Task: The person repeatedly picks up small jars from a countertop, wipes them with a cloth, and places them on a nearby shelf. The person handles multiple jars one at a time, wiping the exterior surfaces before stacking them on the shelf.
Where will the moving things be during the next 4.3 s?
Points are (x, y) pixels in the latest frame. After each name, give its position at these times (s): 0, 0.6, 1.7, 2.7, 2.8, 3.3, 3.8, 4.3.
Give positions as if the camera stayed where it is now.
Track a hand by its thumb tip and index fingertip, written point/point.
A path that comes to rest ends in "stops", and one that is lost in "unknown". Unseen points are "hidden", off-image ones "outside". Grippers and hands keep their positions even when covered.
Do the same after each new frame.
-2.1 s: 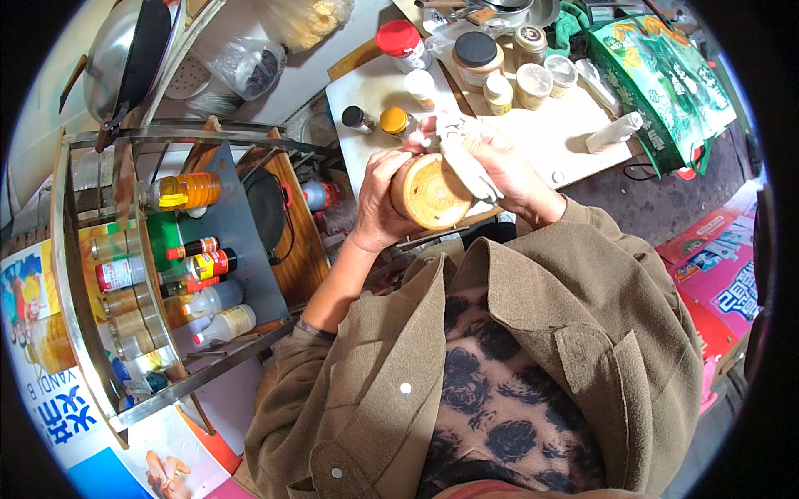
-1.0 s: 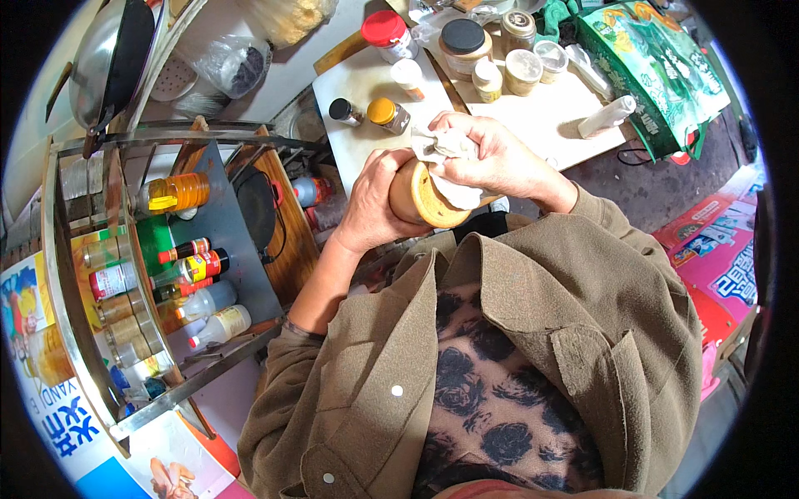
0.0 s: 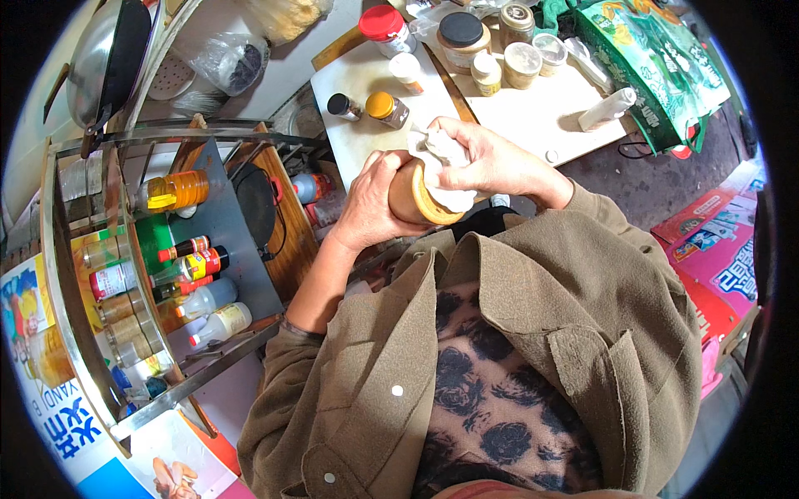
glass jar of brown spice with metal lid: (422, 193) (424, 171) (416, 173) (419, 163) (423, 158) (428, 152) (404, 151) (387, 151)
crumpled white cloth: (443, 165) (449, 127) (438, 156) (409, 152) (416, 144) (477, 132) (419, 136) (403, 135)
left hand: (428, 225)/(411, 155) (433, 207)/(403, 143) (422, 196)/(401, 168) (450, 167)/(418, 134) (448, 167)/(411, 135) (430, 170)/(428, 130) (413, 156)/(390, 133) (389, 142)/(357, 126)
right hand: (436, 186)/(420, 154) (434, 121)/(425, 120) (453, 167)/(436, 140) (403, 145)/(394, 133) (407, 134)/(399, 126) (468, 115)/(467, 120) (416, 129)/(411, 136) (407, 129)/(400, 141)

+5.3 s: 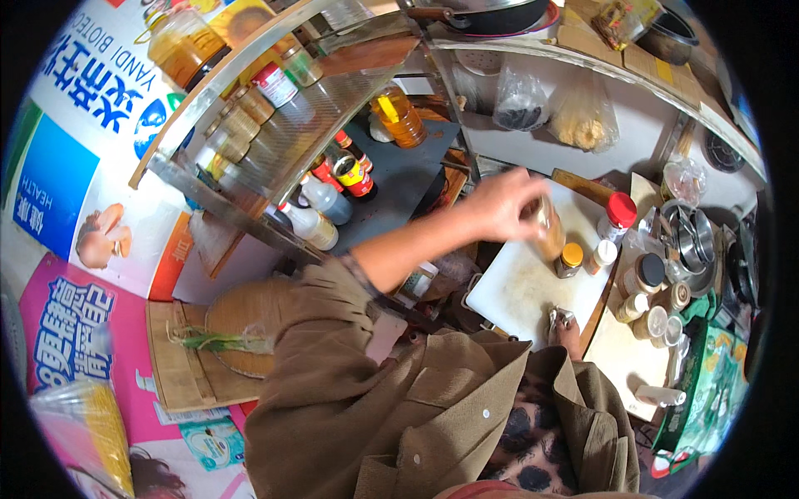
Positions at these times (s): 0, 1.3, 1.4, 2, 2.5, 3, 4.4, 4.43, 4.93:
glass jar of brown spice with metal lid: (543, 227) (280, 89) (281, 88) (287, 87) (282, 80) stops
crumpled white cloth: (558, 322) (564, 327) (564, 328) (569, 328) (567, 327) (568, 328) (543, 341) (542, 342) (550, 346)
left hand: (536, 234)/(544, 197) (287, 80)/(282, 63) (284, 78)/(280, 60) (280, 68)/(277, 53) (303, 96)/(315, 80) (309, 95)/(325, 78) (588, 227)/(591, 213) (600, 237)/(603, 223) (647, 461)/(662, 451)
right hand: (556, 317)/(558, 311) (562, 327)/(562, 319) (564, 329)/(564, 321) (566, 325)/(569, 320) (565, 324)/(566, 319) (565, 323)/(566, 319) (546, 336)/(545, 338) (544, 336)/(544, 338) (551, 344)/(551, 340)

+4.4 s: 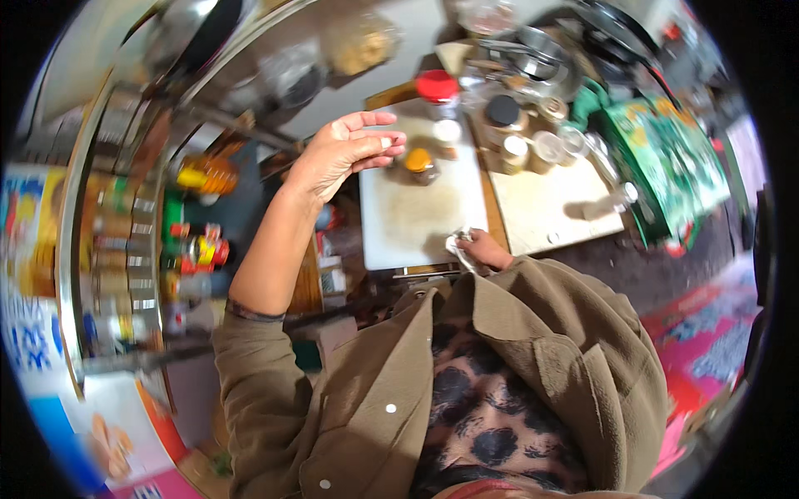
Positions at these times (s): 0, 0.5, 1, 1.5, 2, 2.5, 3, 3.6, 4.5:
crumpled white cloth: (461, 246) (469, 243) (502, 232) (421, 229) (465, 236) (468, 241) (486, 239) (424, 211) (419, 223)
large beige jar with black lid: (503, 120) (503, 120) (503, 120) (503, 120) (503, 118) (495, 120) (457, 185) (436, 224) (435, 231)
left hand: (391, 139)/(392, 122) (643, 274)/(651, 255) (502, 244)/(513, 216) (421, 227)/(423, 222) (498, 139)/(489, 93) (505, 127)/(483, 95) (462, 195)/(440, 154) (450, 245)/(420, 197) (453, 240)/(434, 201)
right hand: (457, 240)/(460, 241) (467, 242)/(466, 238) (501, 223)/(502, 211) (423, 235)/(420, 221) (471, 250)/(464, 237) (473, 255)/(467, 241) (487, 244)/(487, 228) (445, 220)/(429, 204) (421, 222)/(412, 205)

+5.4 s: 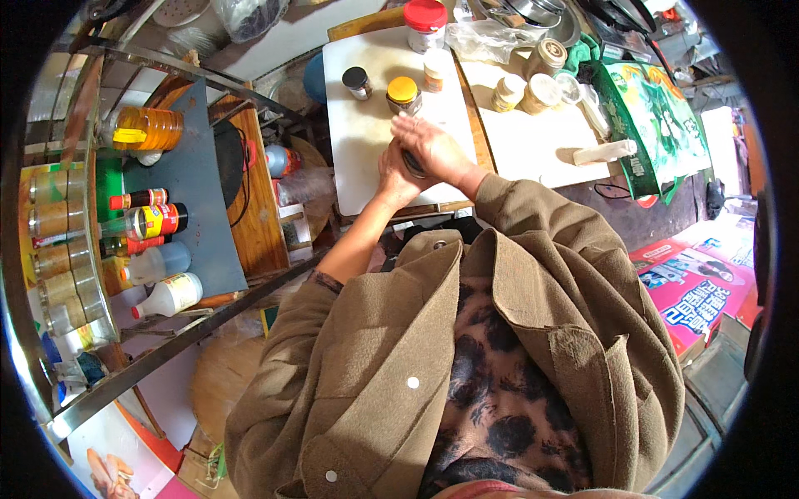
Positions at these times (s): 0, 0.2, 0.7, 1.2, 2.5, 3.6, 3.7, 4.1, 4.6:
crumpled white cloth: (472, 129) (484, 124) (464, 148) (377, 149) (403, 147) (424, 158) (421, 160) (408, 167) (391, 177)
large beige jar with black lid: (413, 162) (428, 155) (433, 156) (362, 162) (383, 173) (403, 181) (404, 180) (386, 186) (382, 182)
left hand: (439, 175)/(408, 136) (435, 188)/(396, 130) (425, 177)/(422, 121) (372, 178)/(346, 143) (382, 204)/(361, 155) (397, 214)/(380, 157) (401, 213)/(387, 154) (391, 217)/(364, 162) (393, 212)/(371, 155)
right hand: (414, 144)/(400, 127) (487, 107)/(476, 102) (470, 137)/(463, 129) (379, 138)/(377, 137) (396, 153)/(392, 135) (424, 150)/(416, 135) (419, 151)/(412, 136) (402, 164)/(393, 149) (401, 157)/(392, 142)

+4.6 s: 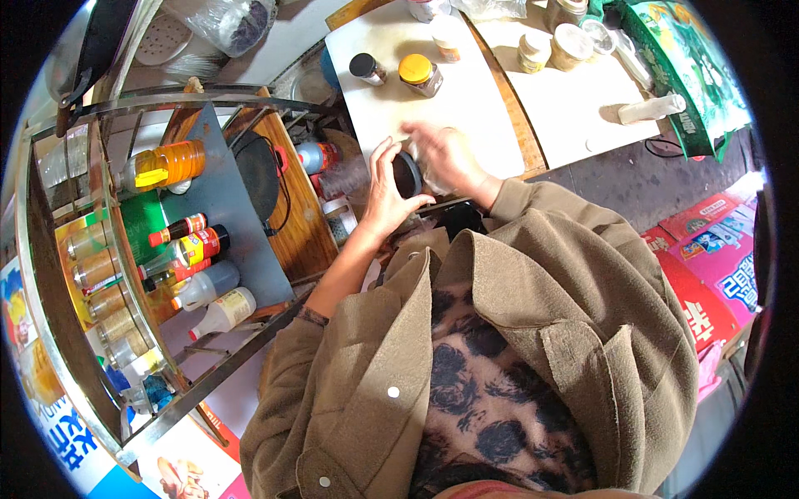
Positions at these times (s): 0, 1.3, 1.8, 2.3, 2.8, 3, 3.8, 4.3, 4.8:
crumpled white cloth: (424, 165) (437, 153) (426, 169) (401, 121) (480, 136) (451, 144) (443, 128) (433, 125) (442, 145)
large beige jar with black lid: (415, 172) (410, 160) (415, 167) (415, 168) (422, 161) (421, 163) (428, 166) (430, 162) (437, 181)
left hand: (431, 202)/(397, 147) (417, 191)/(384, 136) (433, 190)/(405, 134) (426, 186)/(392, 138) (430, 188)/(402, 137) (436, 190)/(402, 139) (438, 193)/(403, 146) (439, 188)/(410, 139) (440, 199)/(420, 154)
right hand: (431, 141)/(418, 127) (438, 159)/(443, 124) (435, 168)/(425, 144) (402, 120)/(399, 123) (479, 136)/(485, 112) (449, 142)/(445, 125) (430, 117)/(419, 121) (427, 115)/(423, 118) (440, 134)/(432, 138)

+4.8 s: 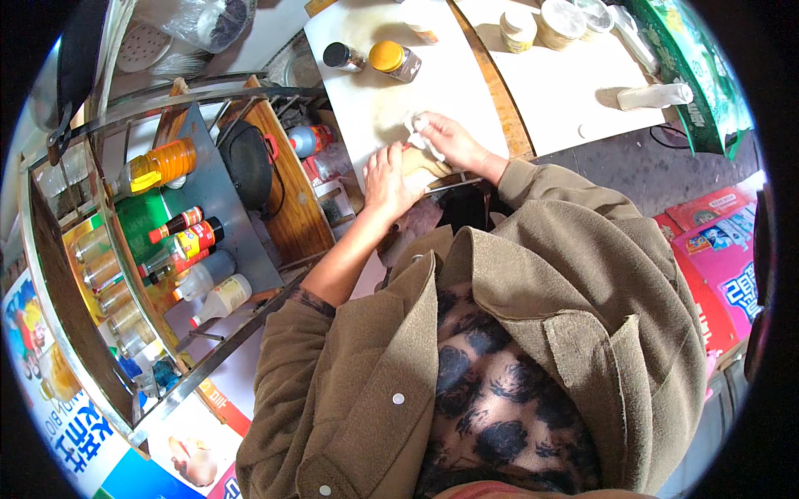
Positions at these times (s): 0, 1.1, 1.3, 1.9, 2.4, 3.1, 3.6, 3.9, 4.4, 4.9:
crumpled white cloth: (422, 132) (470, 134) (445, 162) (445, 129) (444, 121) (458, 126) (456, 133) (469, 122) (477, 145) (507, 124)
large beige jar with black lid: (418, 168) (429, 151) (422, 157) (426, 144) (427, 145) (431, 146) (420, 148) (416, 146) (426, 125) (407, 116)
left hand: (422, 187)/(400, 141) (429, 185)/(413, 127) (428, 186)/(413, 132) (426, 179)/(406, 125) (427, 179)/(406, 127) (429, 181)/(410, 130) (425, 175)/(384, 125) (375, 157)/(364, 161) (442, 145)/(398, 98) (434, 122)/(375, 104)
right hand: (419, 121)/(412, 124) (486, 141)/(478, 119) (456, 159)/(453, 140) (450, 134)/(446, 126) (446, 133)/(444, 124) (463, 129)/(451, 119) (465, 130)/(452, 122) (471, 112)/(457, 105) (471, 132)/(464, 126) (500, 111)/(496, 102)

